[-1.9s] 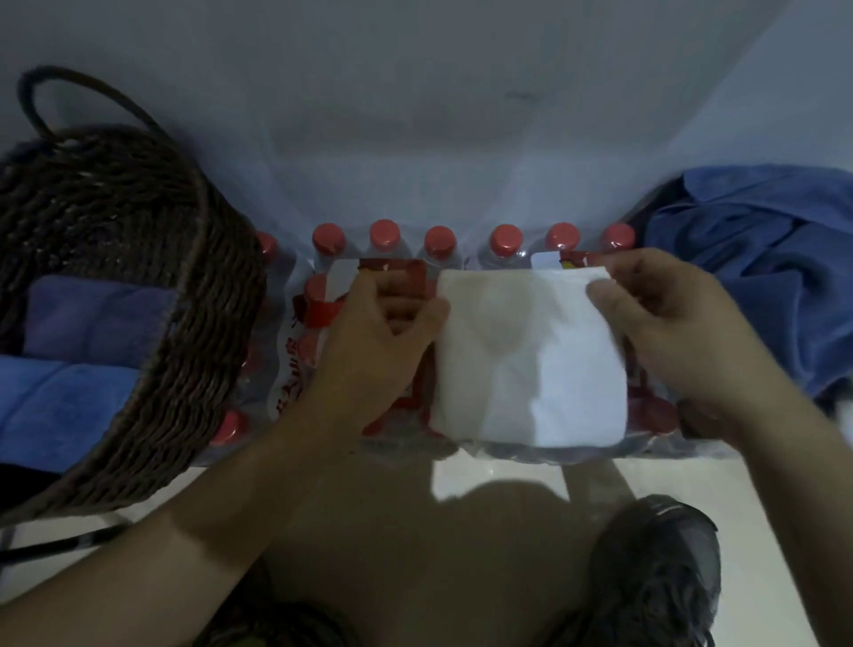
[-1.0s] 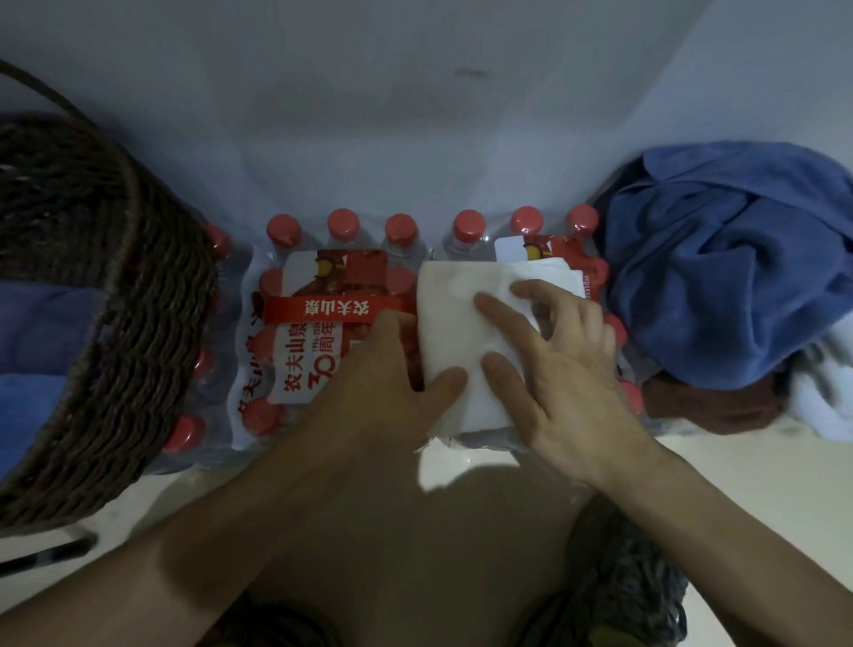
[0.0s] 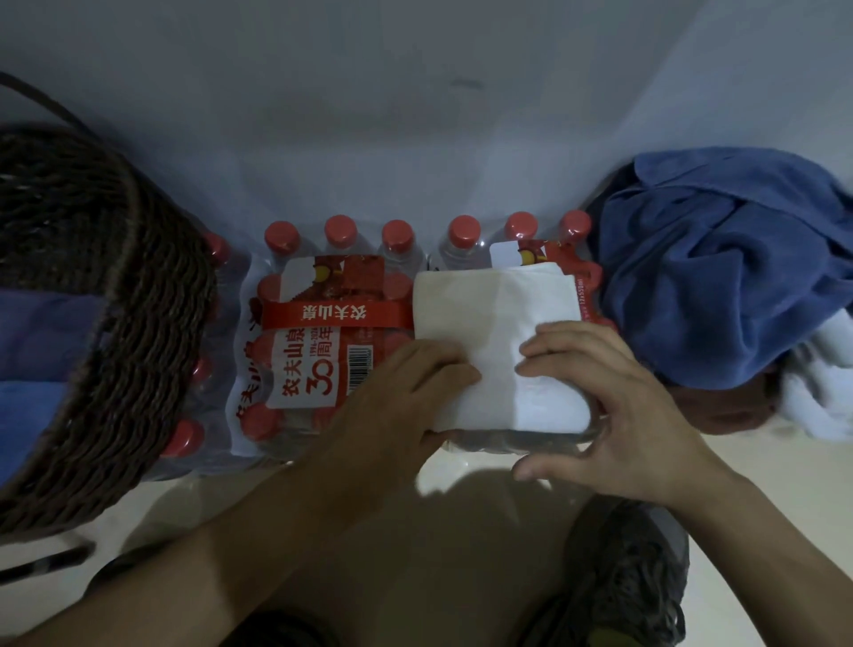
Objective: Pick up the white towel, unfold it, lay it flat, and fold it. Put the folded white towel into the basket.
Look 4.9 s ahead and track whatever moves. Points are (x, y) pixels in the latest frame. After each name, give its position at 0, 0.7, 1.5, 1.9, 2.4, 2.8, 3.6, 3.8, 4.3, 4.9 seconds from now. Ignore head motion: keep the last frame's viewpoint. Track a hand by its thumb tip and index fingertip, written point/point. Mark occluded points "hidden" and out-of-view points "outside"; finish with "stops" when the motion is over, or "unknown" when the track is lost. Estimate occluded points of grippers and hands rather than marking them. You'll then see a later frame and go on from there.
white towel: (504, 350) (545, 368) (532, 355) (530, 364) (548, 379) (557, 420) outside (33, 254) (62, 256) (32, 236)
left hand: (456, 432)/(472, 374) (504, 424)/(499, 367) (509, 319)/(497, 308) (555, 359)/(537, 328) (561, 402)/(528, 349) (635, 431)/(615, 269) outside outside (30, 203)/(13, 173) outside
right hand: (512, 464)/(521, 372) (589, 410)/(575, 376) (582, 308)/(584, 306) (580, 313)/(578, 322) (615, 338)/(607, 312) (529, 576)/(518, 218) outside outside/(17, 183) (24, 253)/outside (111, 151)/(104, 96)

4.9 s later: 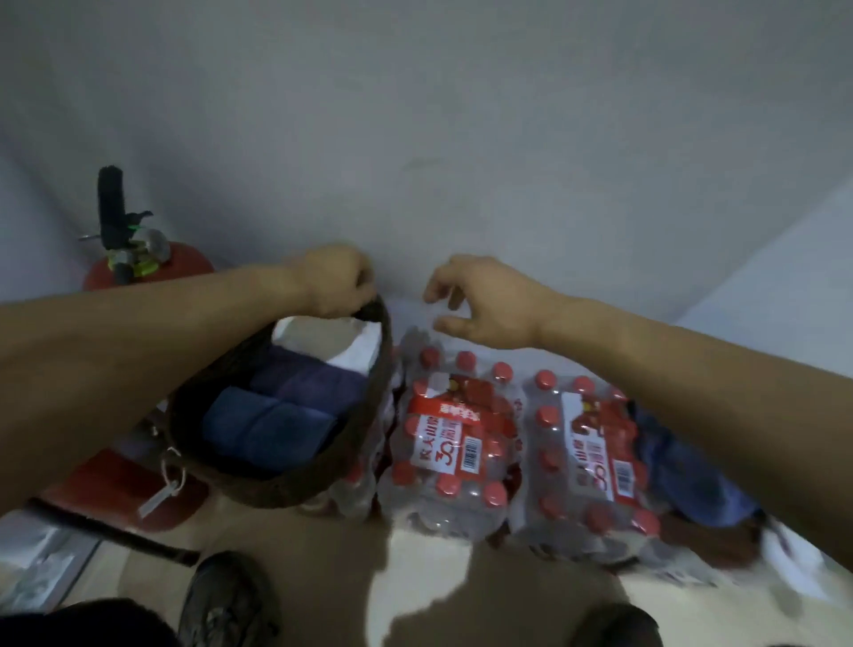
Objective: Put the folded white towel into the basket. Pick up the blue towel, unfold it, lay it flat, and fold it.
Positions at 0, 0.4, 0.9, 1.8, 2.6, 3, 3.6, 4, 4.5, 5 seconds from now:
blue towel: (690, 474) (690, 474) (731, 440) (664, 440) (588, 373) (616, 410) (622, 389) (592, 408) (523, 434) (494, 466)
left hand: (373, 288)/(361, 294) (681, 410)/(666, 391) (783, 467)/(735, 405) (651, 216)/(648, 257) (568, 293)/(534, 262) (555, 289)/(561, 246) (545, 295)/(529, 253) (552, 297)/(553, 323) (535, 328)/(508, 339) (493, 391)/(486, 363)
right hand: (437, 323)/(432, 298) (767, 418)/(776, 404) (803, 443)/(799, 453) (651, 376)/(651, 366) (661, 300)/(652, 336) (646, 367)/(641, 377) (704, 339)/(706, 359) (634, 424)/(653, 399) (555, 482)/(570, 473) (554, 484)/(562, 484)

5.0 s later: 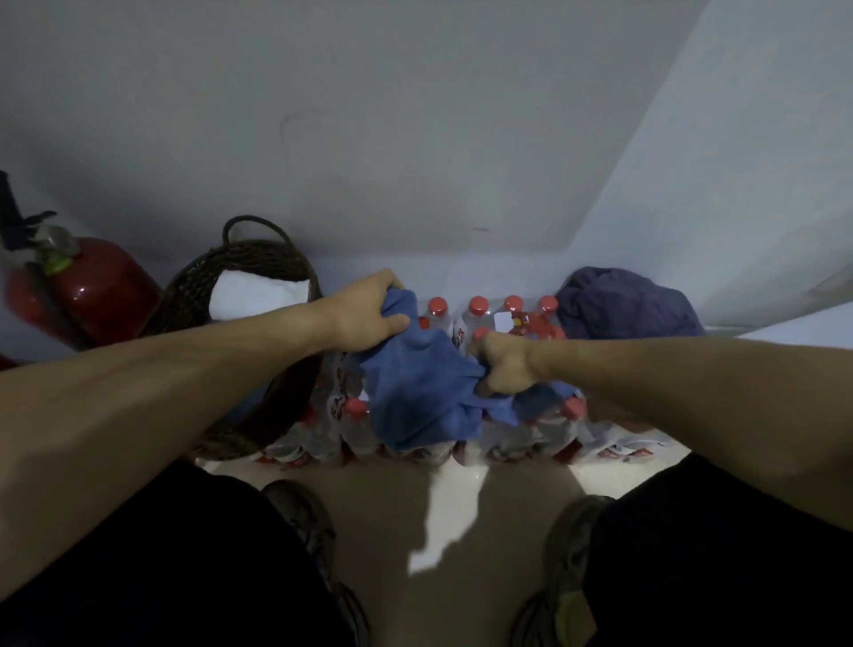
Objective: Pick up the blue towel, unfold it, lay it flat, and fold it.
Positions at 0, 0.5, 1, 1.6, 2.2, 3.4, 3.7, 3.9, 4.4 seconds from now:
blue towel: (429, 384) (455, 413) (453, 377) (457, 373) (463, 380) (471, 381) (469, 383) stops
left hand: (408, 315)/(400, 293) (391, 322)/(383, 319) (368, 303)/(364, 292) (372, 312)/(382, 281) (391, 347)/(376, 365) (420, 373)/(405, 383) (396, 403)/(394, 386) (385, 409)/(369, 395) (379, 375)/(363, 401)
right hand: (483, 388)/(487, 385) (544, 409)/(531, 414) (525, 309)/(530, 307) (534, 296)/(542, 296) (509, 333)/(532, 341) (531, 384)/(537, 385) (560, 395)/(558, 387) (567, 401)/(556, 388) (569, 378)/(568, 368)

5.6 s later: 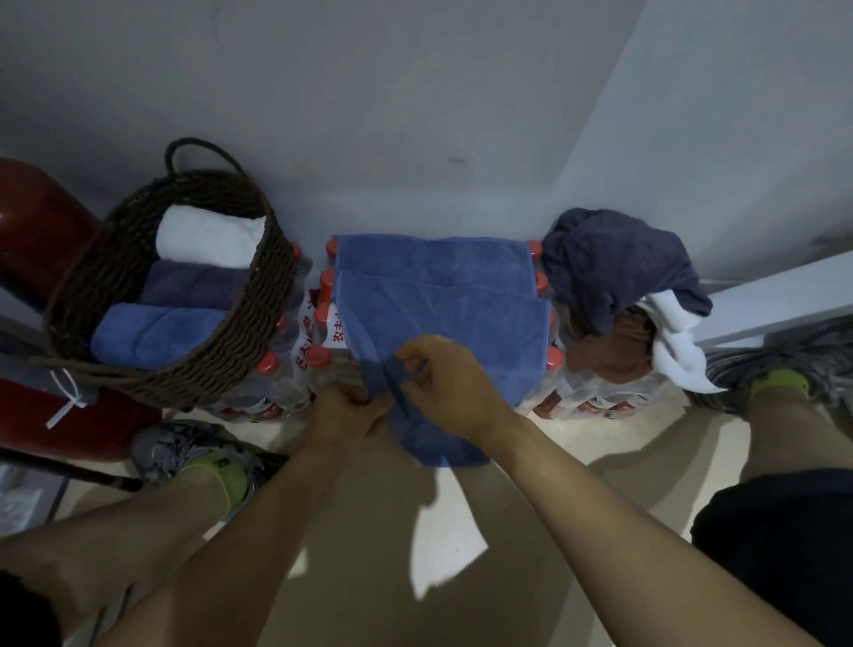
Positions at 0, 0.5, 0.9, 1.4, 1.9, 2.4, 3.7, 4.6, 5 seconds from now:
blue towel: (440, 320) (436, 325) (444, 324) (446, 330) (445, 331) (442, 331) (448, 326) (462, 357) (462, 331)
left hand: (387, 396)/(372, 421) (414, 368)/(412, 382) (421, 339)/(427, 352) (449, 375)/(434, 380) (440, 340)/(465, 355) (428, 348)/(423, 363) (466, 338)/(450, 287) (367, 281)/(360, 293) (359, 286)/(362, 294)
right hand: (414, 380)/(400, 360) (410, 424)/(429, 385) (432, 385)/(453, 387) (471, 338)/(471, 344) (445, 352)/(455, 342) (458, 344)/(460, 345) (465, 325)/(461, 329) (574, 445)/(560, 430) (624, 271)/(583, 270)

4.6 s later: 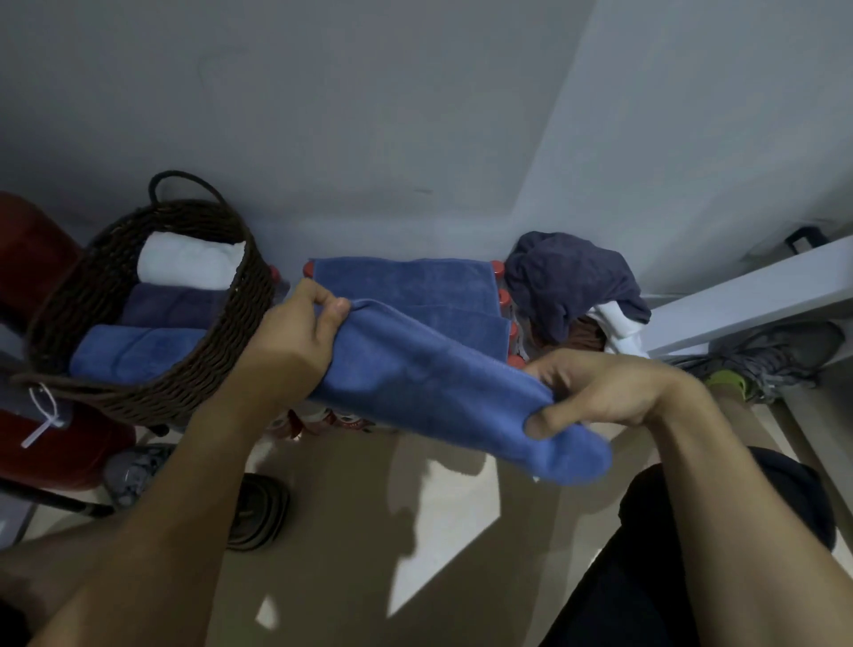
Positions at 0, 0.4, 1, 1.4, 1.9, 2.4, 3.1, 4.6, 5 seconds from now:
blue towel: (426, 360) (426, 338) (408, 329) (407, 335) (407, 336) (406, 332) (408, 337) (421, 339) (420, 341)
left hand: (340, 295)/(333, 306) (332, 300)/(335, 307) (317, 242)/(313, 265) (324, 251)/(313, 270) (331, 256)/(315, 257) (320, 264)/(315, 254) (408, 254)/(412, 244) (468, 281)/(473, 260) (468, 280)/(479, 258)
right hand: (526, 434)/(517, 423) (563, 280)/(529, 281) (504, 255)/(498, 264) (496, 254)/(490, 270) (478, 264)/(495, 271) (471, 267)/(479, 265) (462, 260)/(480, 276) (498, 385)/(501, 365) (504, 381)/(491, 361)

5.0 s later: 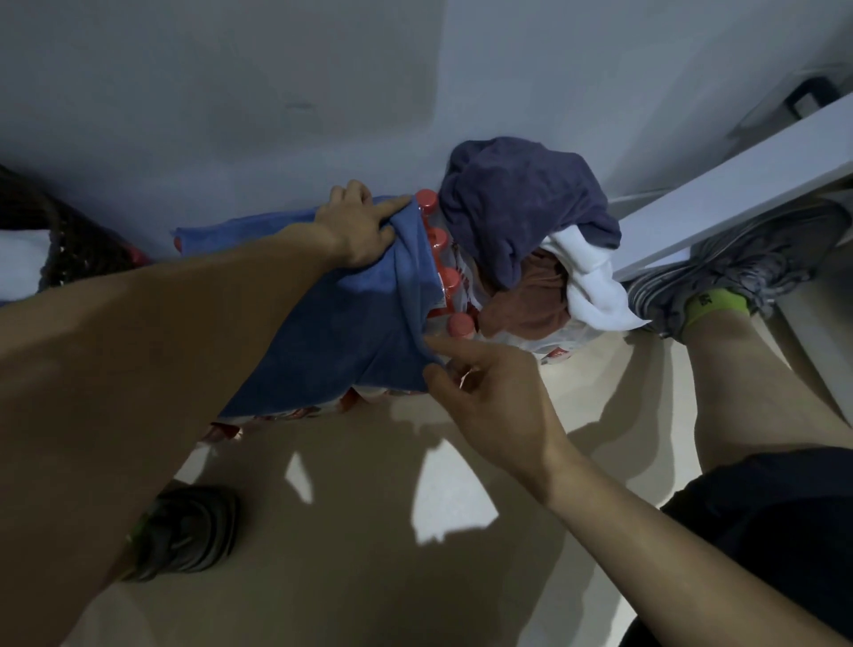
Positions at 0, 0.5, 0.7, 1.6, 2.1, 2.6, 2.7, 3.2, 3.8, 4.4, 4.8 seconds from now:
blue towel: (336, 317) (338, 318) (335, 319) (349, 321) (343, 310) (350, 312) (345, 311) (315, 318) (316, 315) (294, 311) (290, 320)
left hand: (392, 221)/(403, 188) (394, 220)/(404, 189) (395, 219)/(402, 187) (404, 200)/(390, 197) (383, 177)/(392, 176) (407, 186)/(412, 158) (384, 184)/(382, 152) (214, 305)/(189, 298) (270, 409)/(249, 401) (217, 419)/(222, 433) (214, 424)/(208, 451)
right hand: (436, 365)/(417, 340) (449, 372)/(437, 362) (415, 401)/(432, 423) (465, 368)/(486, 387) (438, 382)/(452, 383) (445, 372)/(491, 385) (446, 375)/(499, 378) (279, 239)/(293, 245) (212, 260)/(218, 251) (217, 205)/(219, 198) (195, 206)/(204, 210)

